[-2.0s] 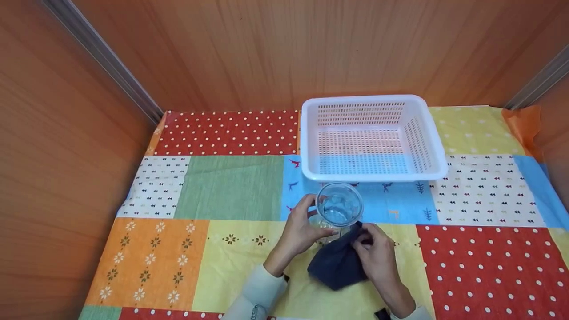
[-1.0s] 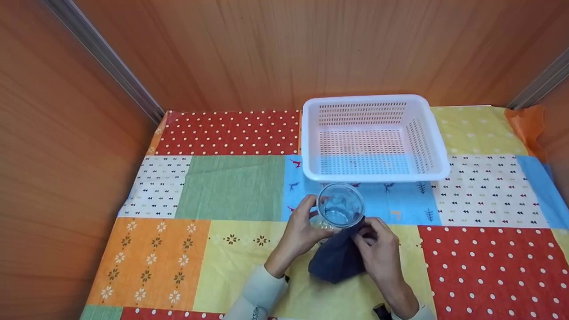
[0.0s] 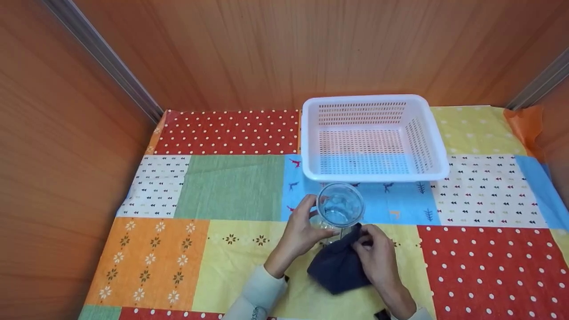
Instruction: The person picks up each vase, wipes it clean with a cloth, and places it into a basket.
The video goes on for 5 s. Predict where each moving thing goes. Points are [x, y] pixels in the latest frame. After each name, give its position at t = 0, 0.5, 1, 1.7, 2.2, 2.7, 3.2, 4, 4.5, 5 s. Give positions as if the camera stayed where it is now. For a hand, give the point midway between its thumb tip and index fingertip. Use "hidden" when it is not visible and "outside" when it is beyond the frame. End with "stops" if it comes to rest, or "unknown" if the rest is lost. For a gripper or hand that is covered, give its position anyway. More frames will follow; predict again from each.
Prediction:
dark navy cloth: [339, 267] [334, 254] [337, 260] [337, 265] [335, 256] [337, 258] [337, 265] [335, 255] [338, 261] [339, 267]
right hand: [351, 238] [351, 225] [351, 233] [351, 241] [351, 228] [351, 232] [352, 241] [351, 227] [350, 233] [353, 243]

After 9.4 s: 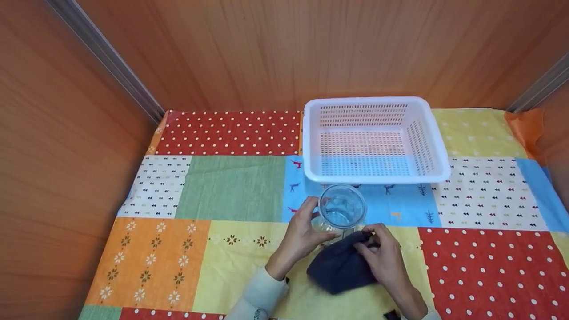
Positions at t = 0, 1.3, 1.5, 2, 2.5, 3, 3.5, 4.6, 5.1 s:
clear glass vase: [340, 215] [325, 215] [320, 215] [303, 208] [289, 203] [277, 197] stops
dark navy cloth: [341, 267] [363, 289] [368, 286] stops
left hand: [331, 216] [317, 213] [313, 211] [294, 206] [280, 203] [269, 198] [264, 194] [252, 196] [268, 197]
right hand: [354, 239] [385, 267] [390, 262] [393, 264] [393, 267] [394, 264] [409, 233] [438, 210] [436, 204]

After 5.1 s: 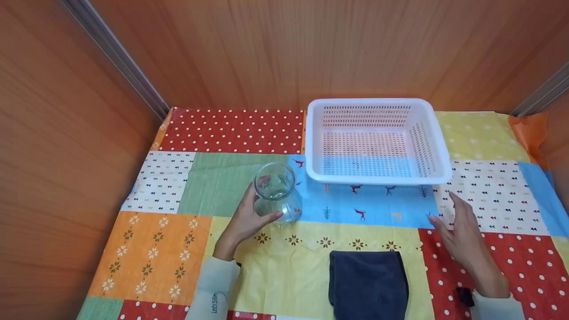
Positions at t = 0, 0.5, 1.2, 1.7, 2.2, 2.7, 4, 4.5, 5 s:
clear glass vase: [278, 195] [279, 195] [279, 194] [279, 195] [278, 195] [278, 195] [279, 188] [281, 172] [289, 152]
left hand: [270, 194] [271, 192] [273, 190] [273, 190] [273, 190] [272, 189] [273, 181] [278, 165] [290, 147]
right hand: [437, 205] [432, 193] [410, 186] [408, 182] stops

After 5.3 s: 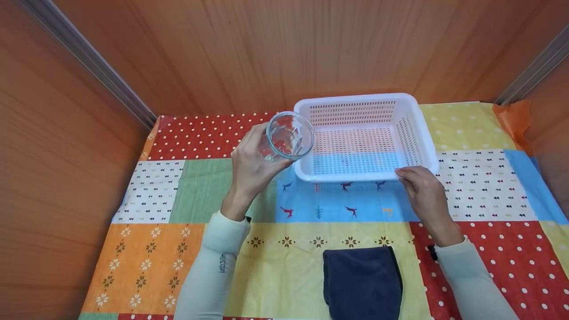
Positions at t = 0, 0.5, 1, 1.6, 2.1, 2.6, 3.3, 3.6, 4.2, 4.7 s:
clear glass vase: [281, 143] [294, 128] [312, 121] [331, 122] [335, 126] [339, 132] [344, 138] [346, 142] [352, 144] [350, 145]
left hand: [282, 139] [298, 123] [319, 117] [340, 119] [346, 124] [351, 130] [356, 136] [358, 140] [365, 143] [368, 143]

